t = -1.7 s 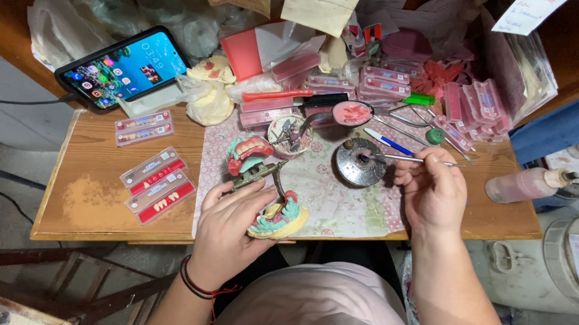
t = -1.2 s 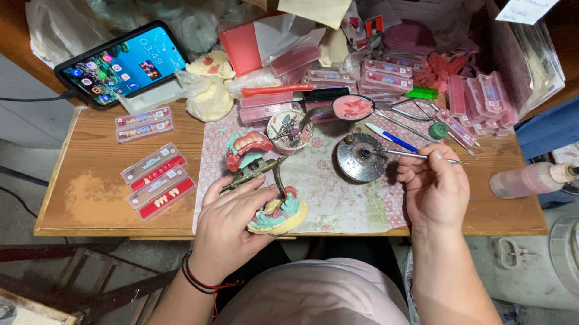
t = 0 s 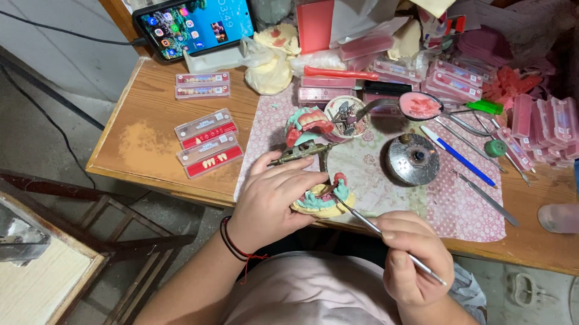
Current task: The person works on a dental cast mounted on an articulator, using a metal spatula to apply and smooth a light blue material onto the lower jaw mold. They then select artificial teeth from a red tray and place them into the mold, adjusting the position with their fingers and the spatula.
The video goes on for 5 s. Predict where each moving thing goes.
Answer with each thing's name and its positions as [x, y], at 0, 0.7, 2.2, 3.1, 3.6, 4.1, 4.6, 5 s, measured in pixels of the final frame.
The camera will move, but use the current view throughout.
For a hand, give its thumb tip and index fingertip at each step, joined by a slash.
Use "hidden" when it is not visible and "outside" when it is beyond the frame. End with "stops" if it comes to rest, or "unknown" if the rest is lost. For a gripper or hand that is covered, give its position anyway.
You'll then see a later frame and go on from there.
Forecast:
metal wax spatula: [387, 237] [376, 243] [476, 150] [473, 173] [449, 191] [392, 236] [386, 248] [377, 254]
right hand: [399, 255]/[387, 239] [381, 258]/[370, 245] [481, 149]/[470, 139] [494, 173]/[479, 169] [476, 193]/[463, 193] [405, 248]/[390, 233] [397, 267]/[385, 249] [380, 271]/[371, 253]

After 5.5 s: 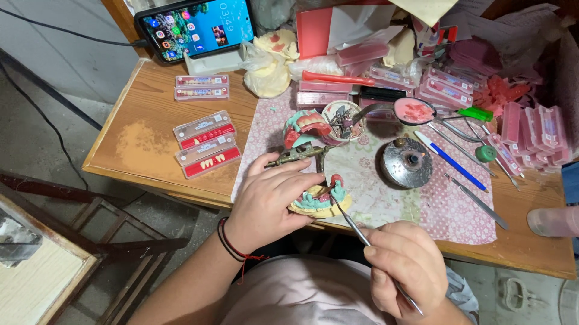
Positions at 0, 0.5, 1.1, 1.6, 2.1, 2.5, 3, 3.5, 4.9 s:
metal wax spatula: [375, 254] [374, 255] [505, 149] [498, 149] [491, 145] [480, 173] [464, 191] [387, 238] [367, 253]
right hand: [377, 270]/[370, 253] [371, 273]/[361, 254] [492, 151]/[482, 148] [480, 151]/[472, 147] [483, 147]/[470, 141] [486, 174]/[475, 174] [470, 192]/[459, 196] [397, 250]/[382, 238] [369, 268]/[361, 251]

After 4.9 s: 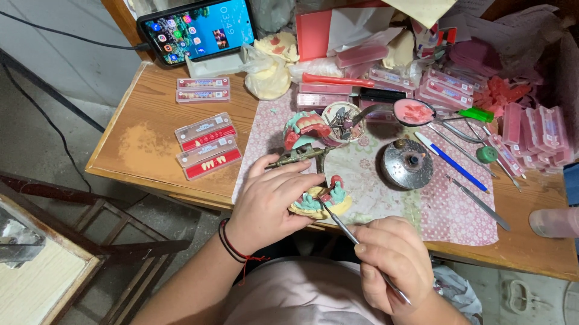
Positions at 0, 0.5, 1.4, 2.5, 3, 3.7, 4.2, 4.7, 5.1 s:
metal wax spatula: [364, 250] [377, 252] [490, 163] [457, 197] stops
left hand: [311, 213]/[322, 179] [312, 213]/[322, 180] [304, 212]/[322, 183] [303, 215]/[304, 170] [199, 175]/[199, 177] [263, 170]/[254, 175] [252, 169]/[249, 178] [256, 172]/[262, 172] [252, 167]/[254, 184]
right hand: [368, 267]/[360, 250] [383, 271]/[376, 256] [506, 170]/[500, 161] [460, 200]/[454, 194] [435, 193]/[447, 212] [397, 196]/[393, 200] [391, 198]/[388, 201] stops

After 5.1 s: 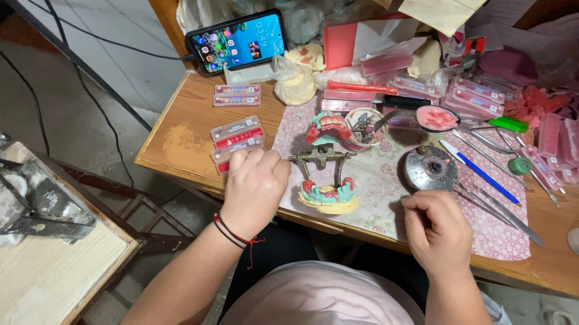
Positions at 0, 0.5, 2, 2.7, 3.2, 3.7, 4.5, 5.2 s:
left hand: [277, 165]/[278, 180] [344, 169]/[336, 165] [334, 187]/[332, 190] [335, 190]/[328, 192] [328, 191]/[333, 181] [337, 197]/[332, 191] stops
right hand: [413, 204]/[407, 205] [380, 180]/[367, 180] [356, 181]/[337, 172] stops

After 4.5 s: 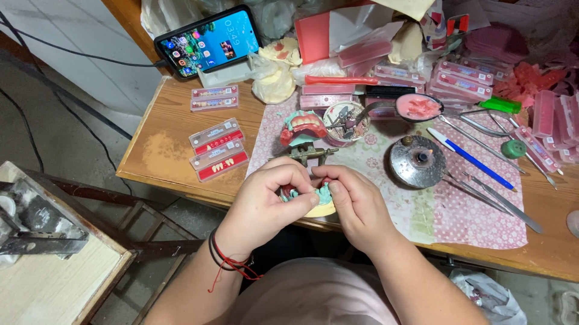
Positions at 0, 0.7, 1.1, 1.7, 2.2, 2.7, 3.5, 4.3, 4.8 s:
articulator with upper and lower dental casts: [308, 163] [308, 164] [309, 163] [308, 163] [307, 163] [308, 163] [307, 170] [309, 185] [307, 184]
left hand: [313, 196]/[310, 196] [311, 199]/[307, 193] [312, 196]/[309, 194] [313, 192]/[310, 192] [314, 195]/[309, 193] [316, 199]/[312, 190] [266, 131]/[265, 102] [292, 167]/[308, 147] [290, 170]/[308, 156]
right hand: [335, 179]/[315, 172] [336, 179]/[316, 170] [335, 180]/[316, 170] [337, 179]/[316, 170] [337, 179]/[315, 170] [337, 180]/[316, 170] [310, 238]/[324, 158] [309, 228]/[329, 152] [308, 228]/[326, 157]

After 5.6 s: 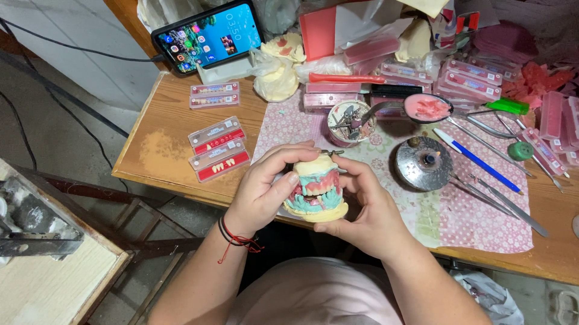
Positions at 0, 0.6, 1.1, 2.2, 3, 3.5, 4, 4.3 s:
articulator with upper and lower dental casts: [316, 188] [315, 188] [315, 188] [314, 188] [315, 191] [316, 189] [309, 176] [305, 177]
left hand: [297, 173]/[315, 156] [296, 173]/[314, 157] [295, 174]/[314, 157] [294, 174]/[312, 157] [296, 176]/[315, 154] [292, 170]/[315, 146] [276, 138]/[300, 119] [271, 150]/[291, 121]
right hand: [311, 231]/[331, 159] [307, 231]/[329, 159] [308, 230]/[329, 159] [310, 230]/[330, 158] [317, 233]/[332, 161] [317, 232]/[335, 157] [321, 236]/[337, 157] [322, 228]/[334, 158]

